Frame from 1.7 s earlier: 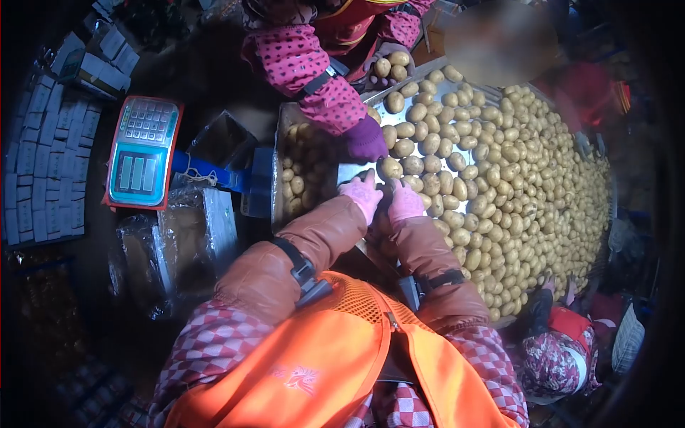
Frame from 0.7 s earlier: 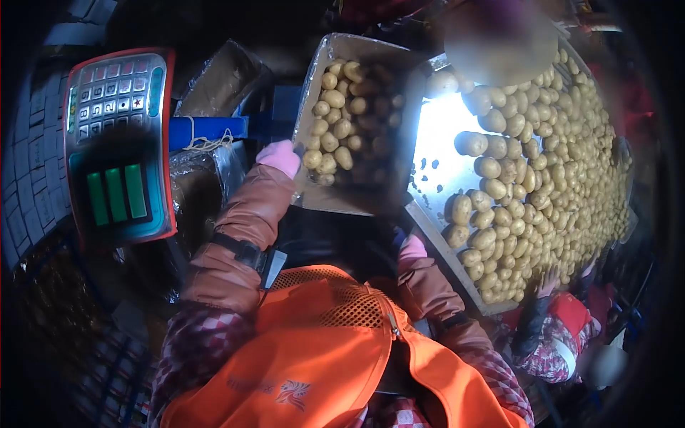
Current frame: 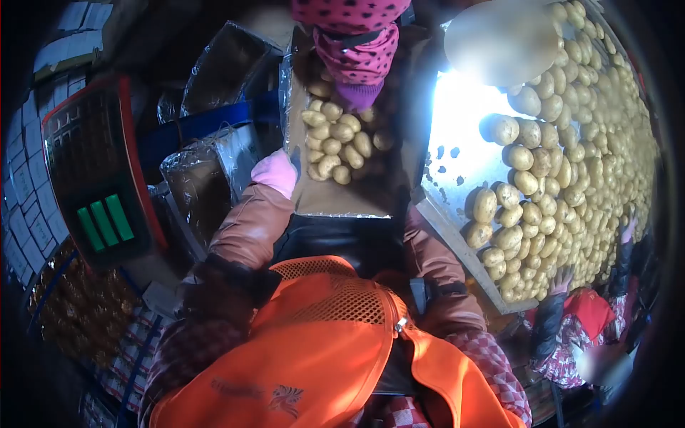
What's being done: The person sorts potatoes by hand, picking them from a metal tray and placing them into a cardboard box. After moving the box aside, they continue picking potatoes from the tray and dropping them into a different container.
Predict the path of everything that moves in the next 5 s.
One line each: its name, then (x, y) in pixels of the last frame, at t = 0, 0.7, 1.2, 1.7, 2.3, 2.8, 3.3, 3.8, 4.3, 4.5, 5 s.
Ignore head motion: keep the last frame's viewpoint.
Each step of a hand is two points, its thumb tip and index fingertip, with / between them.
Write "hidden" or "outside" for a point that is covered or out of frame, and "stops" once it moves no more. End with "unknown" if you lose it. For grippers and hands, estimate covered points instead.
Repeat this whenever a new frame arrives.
small yellow potato: hidden hidden hidden hidden hidden (388, 231) (412, 293) (490, 298) (503, 290) (497, 289) (497, 286)
left hand: (293, 151)/(283, 158) (360, 160)/(363, 147) (331, 184)/(327, 161) (278, 150)/(261, 143) (325, 133)/(332, 116) (344, 138)/(341, 123) (327, 198)/(325, 187) (359, 213)/(352, 208) (362, 219)/(359, 211) (347, 182)/(342, 169) (360, 68)/(342, 41)
right hand: (557, 263)/(554, 248) (562, 269)/(558, 252) (419, 190)/(418, 176) (400, 184)/(404, 171) (393, 227)/(392, 213) (390, 206)/(377, 209) (399, 277)/(389, 274) (494, 276)/(481, 269) (513, 269)/(502, 266) (500, 268)/(497, 256) (516, 271)/(508, 262)

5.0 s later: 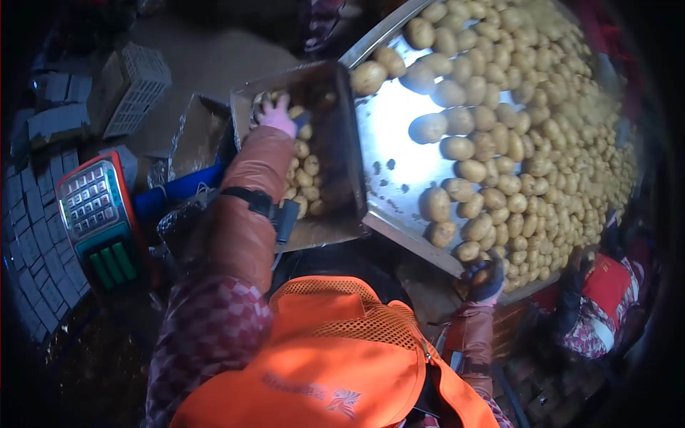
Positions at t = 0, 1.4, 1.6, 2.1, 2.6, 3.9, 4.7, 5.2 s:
oval yellow potato: (435, 204) (435, 204) (423, 194) (300, 229) hidden hidden hidden hidden
oval yellow potato: (428, 128) (428, 128) (428, 128) (428, 128) (428, 128) (436, 163) hidden hidden
left hand: (301, 115)/(283, 95) (372, 203)/(382, 188) (431, 216)/(451, 208) (324, 245)/(306, 220) (345, 249)/(332, 239) (434, 188)/(436, 162) (287, 280)/(273, 271) (269, 231)/(242, 219)
right hand: (497, 257)/(487, 251) (501, 259)/(491, 251) (492, 257)/(482, 250) (490, 253)/(477, 256) (490, 265)/(480, 265) (494, 260)/(490, 252) (499, 266)/(498, 253) (491, 279)/(491, 270)

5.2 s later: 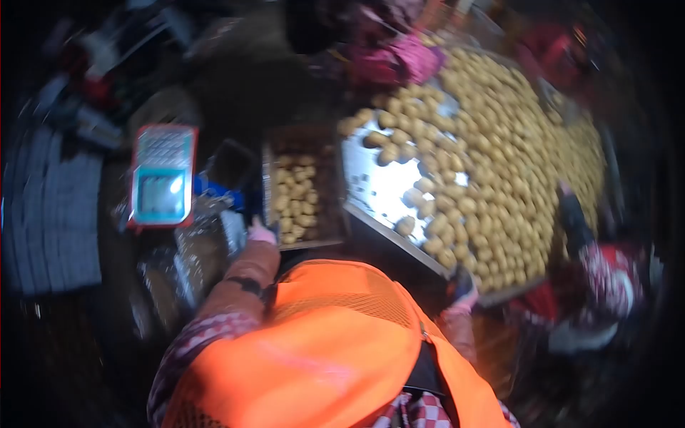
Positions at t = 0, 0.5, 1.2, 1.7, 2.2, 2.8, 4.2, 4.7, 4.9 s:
round yellow potato: (374, 140) (383, 158) (342, 166) hidden hidden hidden hidden hidden hidden
left hand: (276, 224)/(257, 217) (383, 158)/(386, 135) (347, 180)/(342, 160) (293, 213)/(280, 200) (326, 183)/(320, 169) (417, 199)/(429, 183) (463, 242)/(475, 231) (456, 239)/(472, 237) (453, 252)/(467, 246)
right hand: (461, 272)/(460, 268) (455, 308)/(452, 304) (469, 278)/(463, 274) (451, 245)/(448, 241) (479, 265)/(479, 261) (488, 274)/(483, 270) stops

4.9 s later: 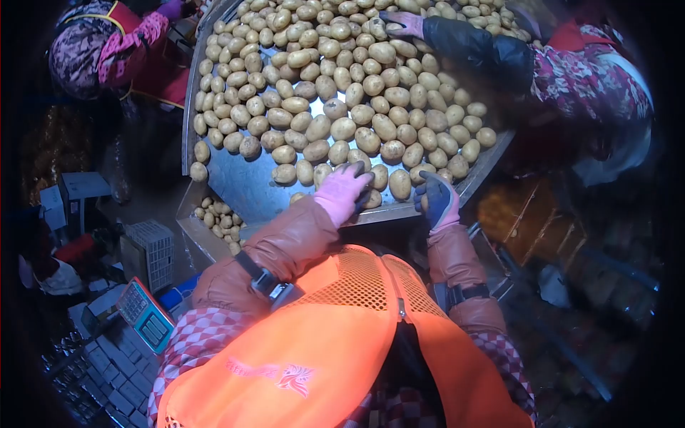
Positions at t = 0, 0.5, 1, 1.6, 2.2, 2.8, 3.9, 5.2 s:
small yellow potato: (424, 201) hidden hidden (295, 175) hidden hidden (301, 228) (298, 227)
yellow potato: hidden hidden hidden (267, 158) (254, 178) (244, 196) hidden (280, 207)
left hand: (357, 195)/(368, 174) (278, 183)/(277, 168) (319, 122)/(319, 114) (219, 220)/(204, 224) (232, 222)/(219, 219) (241, 285)/(232, 283) (239, 254)/(229, 247) (230, 232)/(221, 229)
right hand: (426, 179)/(420, 174) (352, 142)/(357, 133) (351, 143)/(360, 125) (270, 159)/(272, 150) (276, 136)/(283, 124) (222, 180)/(228, 173) (283, 219)/(284, 220) (284, 204)/(286, 205)

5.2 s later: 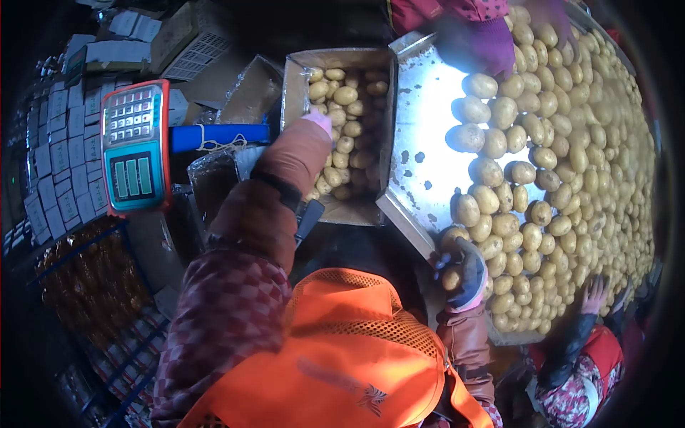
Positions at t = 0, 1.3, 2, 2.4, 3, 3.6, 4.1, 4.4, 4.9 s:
clear plastic box liner: hidden hidden hidden hidden (276, 125) (274, 155) (289, 154) (294, 144) (317, 149)
yellow potato: (454, 239) (446, 248) (449, 244) (450, 242) (452, 241) (448, 243) (455, 246) (459, 249) (461, 252)
left hand: (331, 136)/(322, 121) (339, 178)/(340, 174) (405, 259)/(412, 244) (342, 156)/(327, 135) (294, 171)/(263, 142) (357, 186)/(375, 187) (361, 232)/(368, 207) (350, 215)/(371, 213) (279, 110)/(274, 98)
right hand: (469, 252)/(456, 239) (464, 240)/(450, 237) (468, 258)/(453, 245) (467, 249)/(457, 239) (460, 246)/(467, 231) (443, 256)/(461, 238) (474, 251)/(464, 238) stops

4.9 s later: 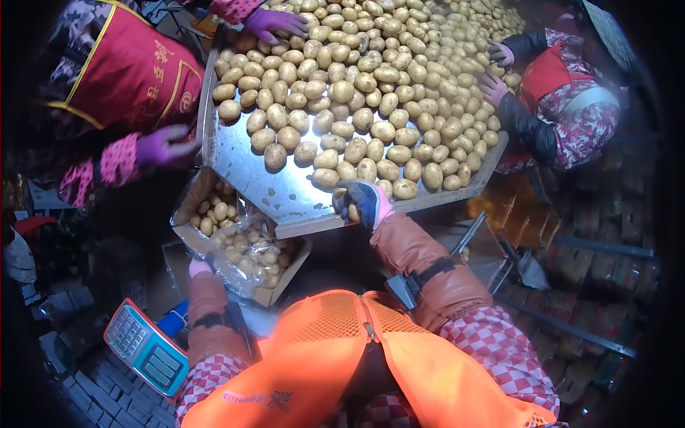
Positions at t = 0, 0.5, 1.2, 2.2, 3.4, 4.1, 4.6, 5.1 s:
clear plastic box liner: (244, 255) (247, 247) (233, 232) (233, 232) (233, 232) (233, 232) hidden hidden
small yellow potato: (353, 212) (366, 192) (455, 200) hidden hidden hidden hidden hidden
small round potato: hidden hidden hidden hidden (395, 144) (436, 133) (437, 130) (427, 141)
small yellow potato: hidden hidden hidden hidden hidden (309, 90) (326, 88) (415, 129)
left hand: (201, 258)/(193, 256) (239, 254)/(231, 240) (376, 185)/(370, 173) (311, 200)/(301, 190) (316, 149)/(308, 135) (403, 161)/(412, 144) (333, 98)/(339, 87) (410, 124)/(400, 108)
right hand: (345, 185)/(337, 193) (372, 162)/(355, 165) (462, 189)/(447, 183) (412, 166)/(412, 156) (382, 131)/(372, 121) (434, 105)/(413, 107) (437, 104)/(416, 106) (433, 111)/(403, 113)

